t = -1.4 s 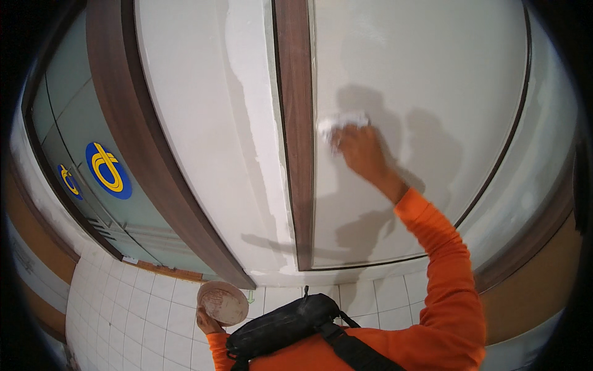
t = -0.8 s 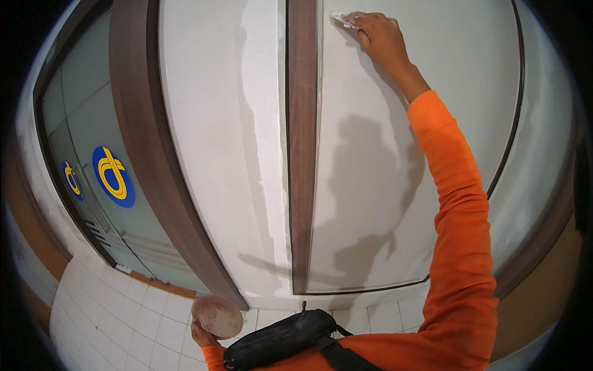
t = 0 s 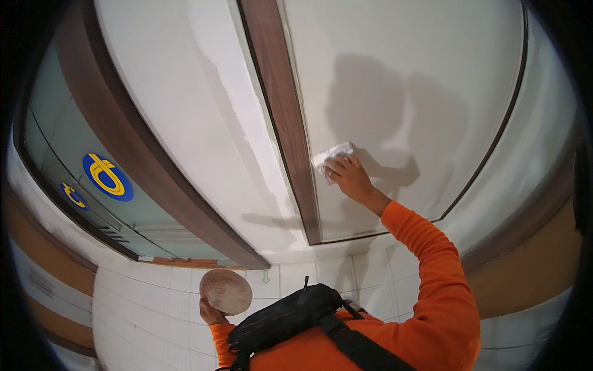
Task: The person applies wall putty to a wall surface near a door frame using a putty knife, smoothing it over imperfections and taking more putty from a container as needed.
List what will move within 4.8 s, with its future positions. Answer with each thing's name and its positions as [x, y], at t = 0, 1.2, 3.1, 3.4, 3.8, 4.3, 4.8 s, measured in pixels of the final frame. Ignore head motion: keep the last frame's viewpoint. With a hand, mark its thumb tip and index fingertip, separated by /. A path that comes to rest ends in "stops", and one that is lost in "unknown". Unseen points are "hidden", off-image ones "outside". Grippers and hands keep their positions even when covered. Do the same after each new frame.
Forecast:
white putty-covered scraper: [333, 158] [336, 86] [337, 151] [323, 91] [331, 155] [322, 67] [333, 185]
round pinkish-brown putty container: [226, 292] [220, 303] [215, 322] [216, 319] [217, 325] [223, 324] [220, 332]
left hand: [201, 297]/[206, 291] [194, 309]/[201, 303] [189, 325]/[195, 319] [190, 325]/[195, 319] [192, 330]/[198, 322] [197, 331]/[202, 324] [196, 336]/[200, 331]
right hand: [337, 176]/[329, 170] [336, 104]/[324, 89] [339, 171]/[329, 161] [324, 117]/[313, 105] [334, 166]/[324, 158] [331, 85]/[314, 78] [334, 200]/[325, 193]

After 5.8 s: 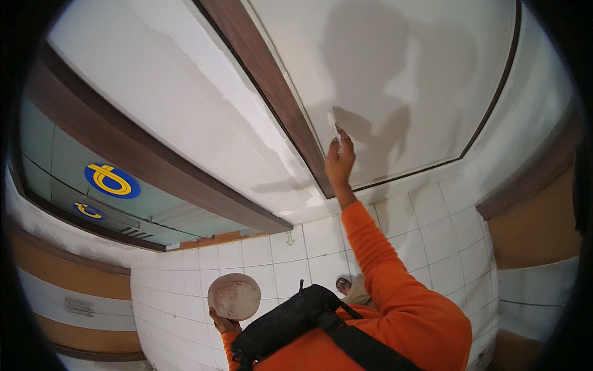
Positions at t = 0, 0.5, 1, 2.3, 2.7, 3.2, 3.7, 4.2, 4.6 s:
white putty-covered scraper: [335, 130] [309, 123] [313, 42] [311, 73] [337, 137] [293, 27] [296, 48] [347, 163] [355, 140]
round pinkish-brown putty container: [234, 297] [232, 307] [273, 287] [303, 249] [302, 243] [300, 240] stops
left hand: [208, 309]/[217, 299] [209, 321]/[215, 312] [249, 303]/[255, 292] [291, 261]/[292, 253] [289, 256]/[292, 249] stops
right hand: [332, 142]/[335, 129] [310, 145]/[310, 127] [325, 62]/[308, 52] [326, 78]/[311, 73] [343, 138]/[337, 134] [315, 29]/[293, 24] [317, 50]/[298, 44] [351, 168]/[345, 166] [349, 151]/[350, 140]

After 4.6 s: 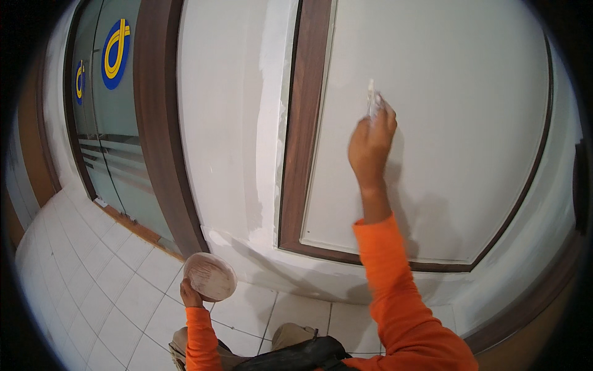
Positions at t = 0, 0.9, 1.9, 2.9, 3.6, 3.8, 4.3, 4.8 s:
white putty-covered scraper: [373, 100] [356, 21] [347, 170] [350, 83] [322, 214] [347, 116] [341, 141] [351, 42]
right hand: [357, 118]/[366, 100] [364, 32]/[354, 20] [348, 187]/[344, 175] [355, 101]/[349, 83] [324, 222]/[322, 215] [345, 130]/[343, 123] [337, 162]/[335, 150] [361, 56]/[353, 44]

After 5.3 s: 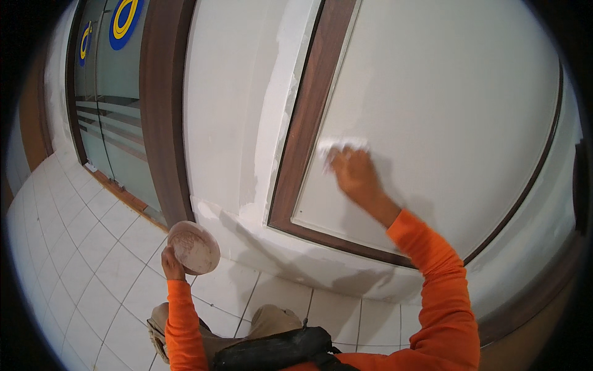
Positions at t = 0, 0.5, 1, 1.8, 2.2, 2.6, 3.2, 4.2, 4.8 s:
white putty-covered scraper: [339, 149] [342, 171] [305, 153] [330, 165] [305, 218] [329, 186] [297, 186] [325, 181] [366, 83]
right hand: [333, 167]/[333, 161] [335, 185]/[341, 174] [289, 167]/[308, 152] [324, 181]/[323, 170] [312, 228]/[309, 218] [326, 201]/[331, 188] [282, 207]/[298, 190] [319, 200]/[318, 189] [360, 103]/[356, 89]

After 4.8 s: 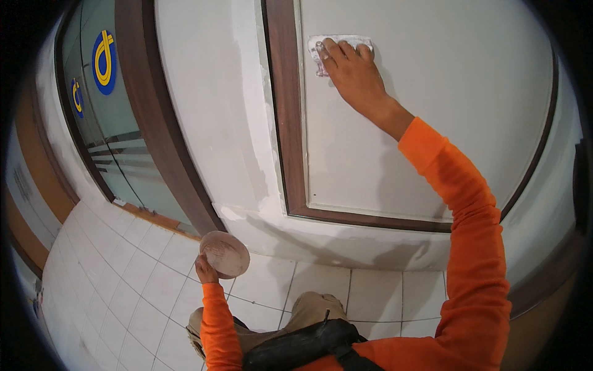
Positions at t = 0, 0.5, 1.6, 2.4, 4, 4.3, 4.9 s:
white putty-covered scraper: [335, 49] [329, 142] [330, 174] [327, 209] [330, 194] [328, 205] [329, 198]
right hand: [337, 71]/[328, 58] [331, 151]/[326, 142] [328, 189]/[323, 178] [328, 218]/[332, 209] [322, 209]/[320, 195] [320, 222]/[319, 210] [327, 215]/[322, 202]

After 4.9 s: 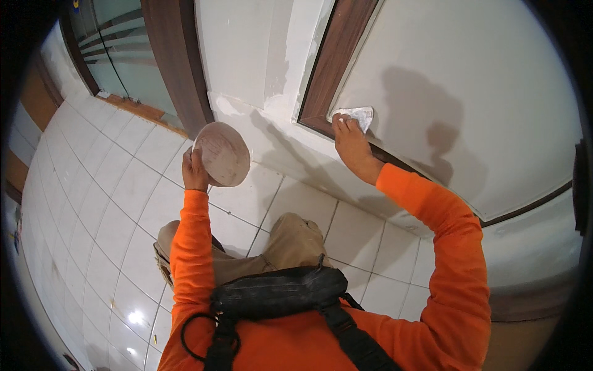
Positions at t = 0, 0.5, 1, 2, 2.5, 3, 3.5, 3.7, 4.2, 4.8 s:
white putty-covered scraper: [354, 119] [354, 127] [360, 119] [352, 127] [356, 118] [345, 114] [352, 120] [352, 120] [359, 114] [375, 88]
round pinkish-brown putty container: [221, 154] [227, 153] [225, 156] [229, 158] [230, 156] stops
left hand: [197, 147]/[200, 144] [202, 146]/[204, 143] [200, 147]/[204, 146] [206, 147]/[209, 146] [208, 147]/[209, 145] [209, 145]/[211, 145] [209, 145]/[210, 143] [209, 146]/[211, 144] [211, 145]/[213, 144] [214, 146]/[213, 144]
right hand: [346, 137]/[343, 121] [359, 136]/[358, 133] [363, 120]/[368, 122] [357, 124]/[356, 123] [358, 117]/[360, 119] [348, 124]/[353, 118] [354, 120]/[357, 121] [356, 114]/[356, 118] [364, 103]/[364, 103] [379, 103]/[376, 89]

